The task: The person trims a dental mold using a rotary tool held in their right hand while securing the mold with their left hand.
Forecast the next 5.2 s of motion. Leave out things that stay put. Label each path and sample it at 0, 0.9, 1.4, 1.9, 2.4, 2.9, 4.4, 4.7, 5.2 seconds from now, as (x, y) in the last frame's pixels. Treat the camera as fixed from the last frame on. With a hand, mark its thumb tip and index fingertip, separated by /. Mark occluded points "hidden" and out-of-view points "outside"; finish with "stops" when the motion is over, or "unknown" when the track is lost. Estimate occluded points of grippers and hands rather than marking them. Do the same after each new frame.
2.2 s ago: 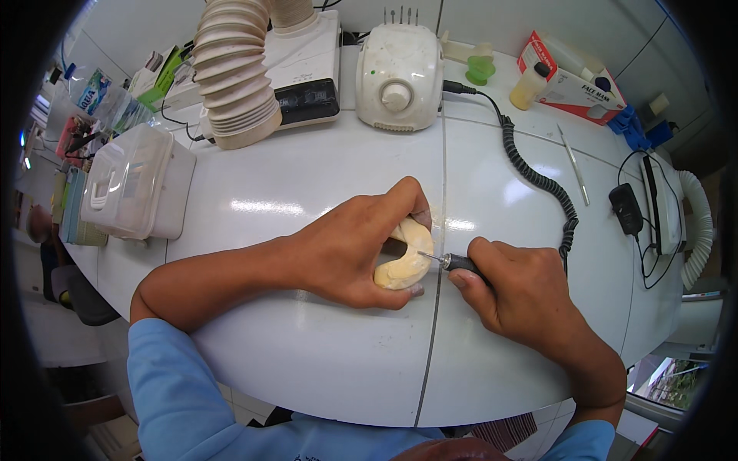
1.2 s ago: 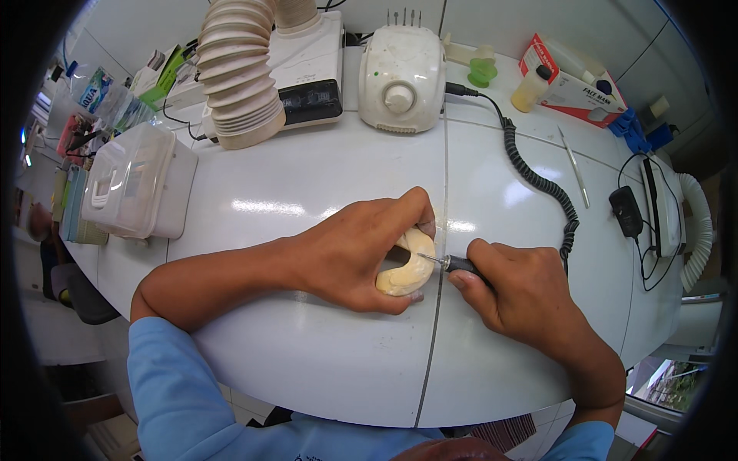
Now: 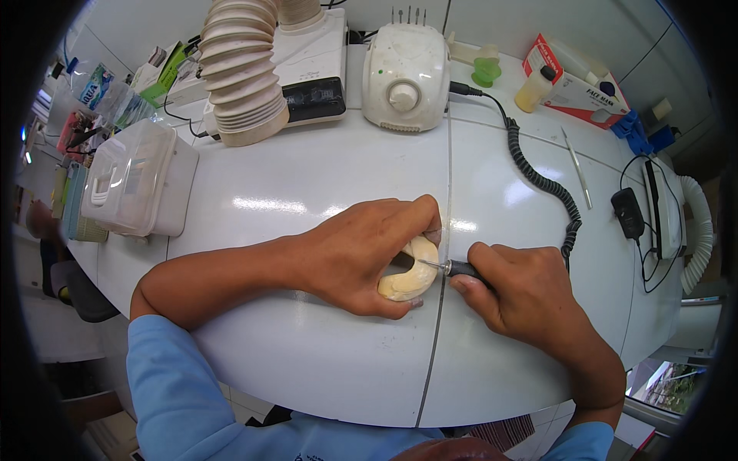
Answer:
yellow horseshoe-shaped dental mold: (419, 262) (415, 252) (401, 193) (396, 198) (398, 158) (438, 150) (423, 180) (422, 180) (419, 207)
black rotary tool handpiece with coiled cord: (465, 270) (470, 259) (460, 216) (454, 210) (502, 182) (518, 178) (518, 207) (510, 213) (495, 228)
right hand: (452, 284)/(484, 278) (462, 272)/(486, 272) (469, 223)/(464, 238) (464, 217)/(458, 224) (500, 181)/(500, 198) (515, 179)/(523, 224) (510, 207)/(527, 227) (500, 216)/(513, 228) (480, 233)/(502, 241)

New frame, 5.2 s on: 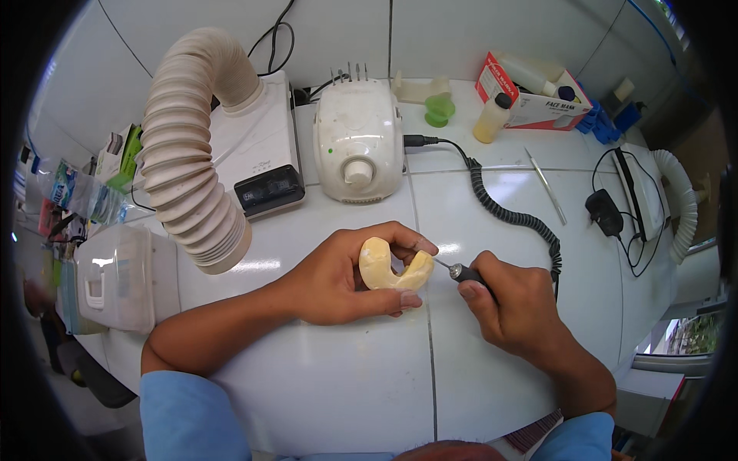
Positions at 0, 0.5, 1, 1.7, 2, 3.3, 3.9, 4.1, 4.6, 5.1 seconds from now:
black rotary tool handpiece with coiled cord: (470, 277) (466, 284) (461, 281) (461, 282) (462, 283) (459, 286) (460, 286) (461, 283) (458, 289) (461, 283)
left hand: (408, 308)/(429, 255) (411, 311)/(425, 263) (410, 315)/(423, 268) stops
right hand: (457, 286)/(480, 286) (448, 296)/(478, 293) (446, 293)/(475, 290) (444, 296)/(474, 291) (443, 298)/(474, 292) (444, 300)/(474, 294) (445, 298)/(476, 294) (446, 295)/(475, 293) (443, 303)/(474, 296) (444, 301)/(474, 294)

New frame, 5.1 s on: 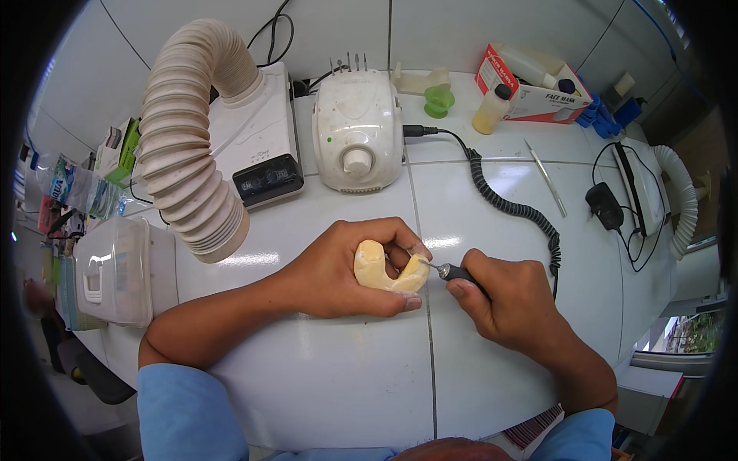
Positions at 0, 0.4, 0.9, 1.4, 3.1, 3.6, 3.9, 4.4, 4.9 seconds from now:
right hand: (443, 292)/(473, 286) (442, 292)/(473, 285) (444, 289)/(475, 287) (446, 288)/(475, 285) (448, 298)/(483, 290) (459, 293)/(484, 281) (461, 288)/(481, 280) (458, 287)/(476, 278) (455, 294)/(474, 285)

